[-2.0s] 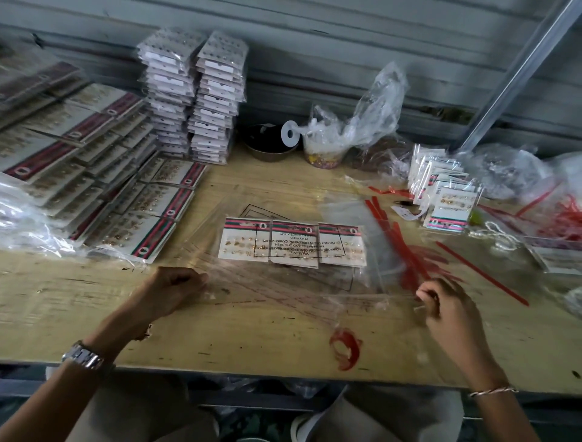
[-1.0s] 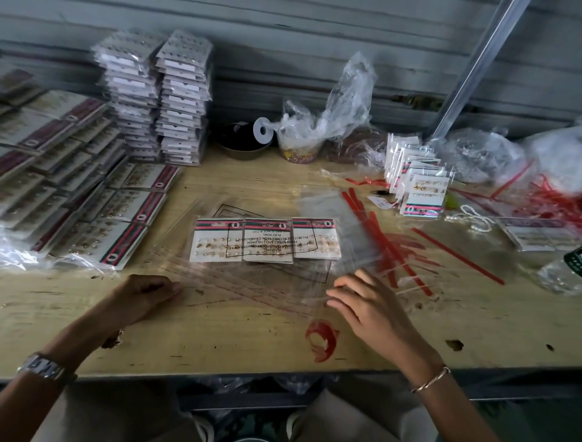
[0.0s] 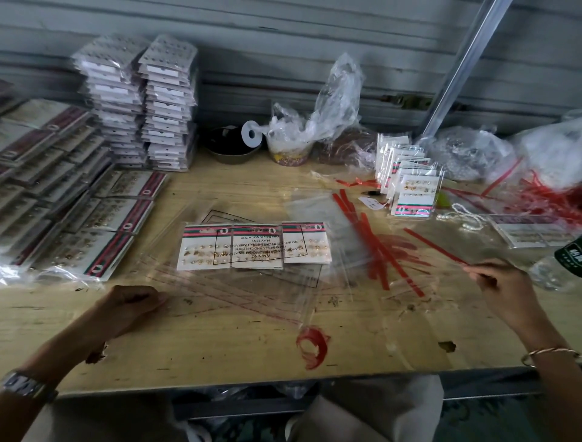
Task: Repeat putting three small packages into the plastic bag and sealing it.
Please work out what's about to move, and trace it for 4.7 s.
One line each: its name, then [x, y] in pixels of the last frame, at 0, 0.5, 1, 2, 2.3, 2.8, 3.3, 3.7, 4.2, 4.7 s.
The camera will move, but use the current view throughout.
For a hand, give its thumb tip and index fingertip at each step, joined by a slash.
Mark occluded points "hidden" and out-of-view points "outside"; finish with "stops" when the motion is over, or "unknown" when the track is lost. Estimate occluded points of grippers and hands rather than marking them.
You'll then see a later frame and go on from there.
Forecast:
clear plastic bag of three earring packages: [255, 249] [255, 249] [255, 249] [254, 242] [252, 232] [251, 242] [246, 241] [246, 247] [244, 254] [242, 262]
thin clear adhesive backing strip: [423, 276] [426, 259] [413, 280] hidden hidden hidden hidden hidden hidden hidden
left hand: [163, 298]/[161, 313] [159, 300]/[168, 305] [163, 293]/[168, 306] [154, 223]/[158, 222] [148, 186]/[147, 187] [166, 214]/[169, 211] [155, 219]/[162, 218] [155, 243]/[162, 246] [148, 238]/[155, 246] [135, 237]/[146, 249]
right hand: [479, 280]/[467, 270] [456, 272]/[442, 242] [436, 251]/[426, 241] [350, 215]/[347, 215] [354, 180]/[347, 188] [334, 211]/[332, 202] [332, 215]/[330, 213] [335, 241]/[330, 239] [336, 237]/[327, 244] [337, 247]/[331, 237]

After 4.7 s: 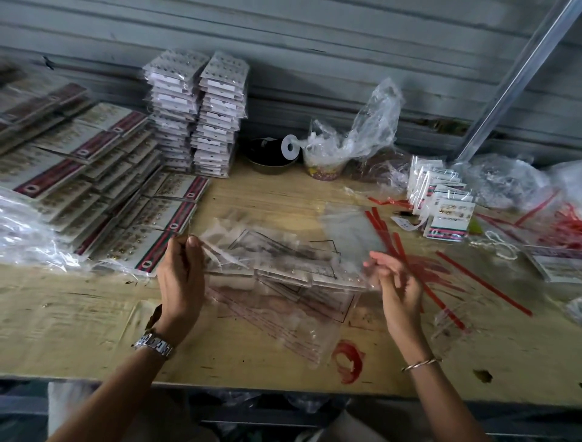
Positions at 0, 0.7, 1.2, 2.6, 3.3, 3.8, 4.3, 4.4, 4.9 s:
clear plastic bag of three earring packages: [286, 271] [293, 260] [288, 227] [284, 280] stops
left hand: [190, 239]/[198, 251] [187, 235]/[198, 245] [188, 165]/[197, 184] [195, 260]/[201, 272] [196, 274]/[201, 284] [197, 273]/[202, 292] [192, 275]/[198, 297] [194, 273]/[199, 297] [197, 270]/[196, 287]
right hand: [379, 265]/[372, 255] [399, 245]/[391, 241] [384, 179]/[373, 187] [370, 273]/[367, 283] [362, 281]/[359, 291] [361, 284]/[364, 300] [364, 277]/[370, 286] [360, 276]/[365, 292] [357, 281]/[362, 296]

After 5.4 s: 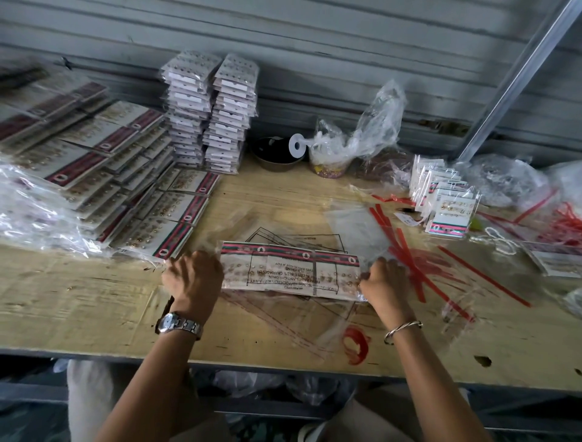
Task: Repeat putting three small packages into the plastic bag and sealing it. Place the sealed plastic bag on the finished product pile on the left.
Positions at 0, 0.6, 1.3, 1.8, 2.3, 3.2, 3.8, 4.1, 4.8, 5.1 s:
clear plastic bag of three earring packages: [291, 271] [288, 270] [288, 268] [288, 269] [294, 241] [249, 237] [163, 203] [161, 209] stops
left hand: [215, 253]/[205, 268] [220, 260]/[226, 252] [267, 290]/[257, 247] [262, 294]/[245, 244] [226, 247]/[226, 218] [190, 257]/[191, 255] [146, 237]/[154, 255] [145, 240]/[152, 257] [213, 268]/[216, 259] [246, 293]/[257, 268]
right hand: [367, 273]/[378, 268] [300, 271]/[292, 255] [305, 295]/[307, 254] [326, 299]/[325, 252] [362, 250]/[359, 226] [296, 228]/[298, 208] [204, 176]/[219, 172] [197, 187]/[201, 180] [229, 252]/[231, 222] [259, 296]/[272, 261]

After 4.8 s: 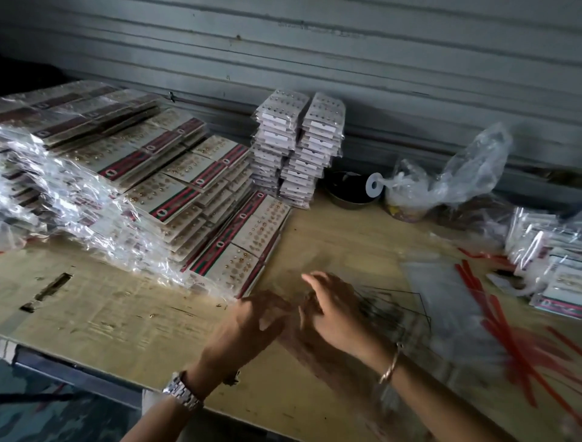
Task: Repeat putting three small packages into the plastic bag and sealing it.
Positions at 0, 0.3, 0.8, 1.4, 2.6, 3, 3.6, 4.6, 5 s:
clear plastic bag with black print: [355, 333] [346, 330] [352, 322] [349, 323] [361, 323] [367, 323] [365, 323] [368, 320] [369, 320]
small striped earring card package: [564, 290] [564, 290] [564, 290] [564, 290] [564, 290] [567, 287] [573, 292] [469, 407] [424, 332]
left hand: [286, 320]/[291, 310] [315, 351]/[329, 324] [346, 351]/[344, 314] [350, 323]/[349, 316] [387, 304]/[395, 288] [389, 317]/[394, 301] [378, 324]/[387, 310] [399, 316]/[393, 290] [406, 325]/[405, 295]
right hand: [302, 302]/[306, 269] [332, 361]/[345, 318] [365, 345]/[355, 311] [378, 323]/[369, 298] [424, 333]/[412, 323] [568, 295]/[565, 268] outside [500, 389]/[490, 383] [438, 344]/[441, 347]

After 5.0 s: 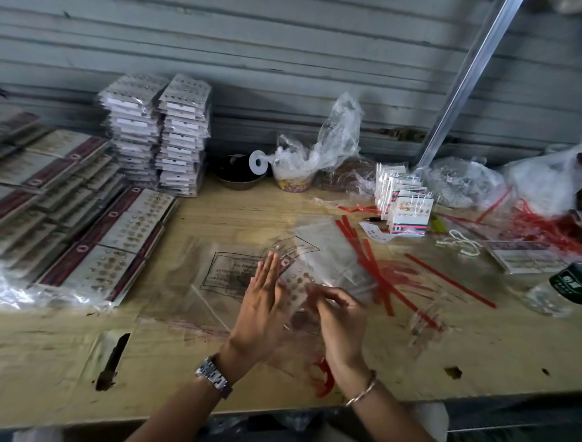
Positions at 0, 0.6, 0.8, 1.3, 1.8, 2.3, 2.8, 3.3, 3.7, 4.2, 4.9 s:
small striped earring card package: [296, 281] [238, 295] [231, 297] [227, 299] stops
small striped earring card package: [411, 216] [411, 216] [411, 216] [411, 216] [407, 215] [413, 223] [410, 235] [329, 316] [324, 286] [286, 274] [276, 273]
left hand: [272, 277]/[275, 252] [282, 278]/[285, 252] [279, 284]/[283, 260] [277, 296]/[279, 274] [283, 300]/[282, 280] [285, 296]/[287, 272] [294, 302]/[298, 282] [298, 279]/[299, 264] [297, 276]/[296, 254] [305, 278]/[304, 252] [301, 289]/[303, 279]
right hand: [306, 287]/[309, 289] [282, 292]/[277, 291] [273, 300]/[267, 299] [331, 257]/[323, 255] [411, 215]/[410, 193] [427, 218]/[425, 211] [417, 232]/[425, 229] [348, 308]/[347, 306] [338, 286]/[338, 298] [309, 291]/[303, 298] [318, 291]/[318, 298]

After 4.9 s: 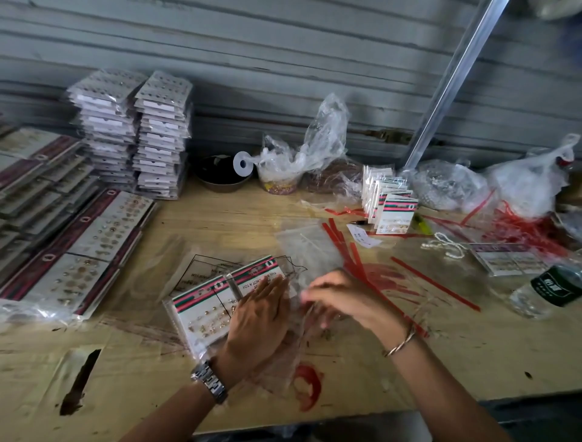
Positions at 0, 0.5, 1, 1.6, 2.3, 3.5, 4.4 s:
small striped earring card package: [396, 216] [393, 213] [394, 214] [402, 229] [397, 246] [333, 279] [330, 283]
left hand: [286, 297]/[288, 286] [286, 302]/[284, 267] [287, 300]/[283, 264] [297, 294]/[298, 264] [311, 292]/[315, 277] [310, 280]/[316, 257] [308, 283]/[316, 261]
right hand: [303, 299]/[303, 306] [399, 226]/[397, 206] [407, 215]/[408, 196] [419, 225]/[417, 225] [421, 240]/[427, 235] [347, 284]/[344, 290] [341, 292]/[342, 298]

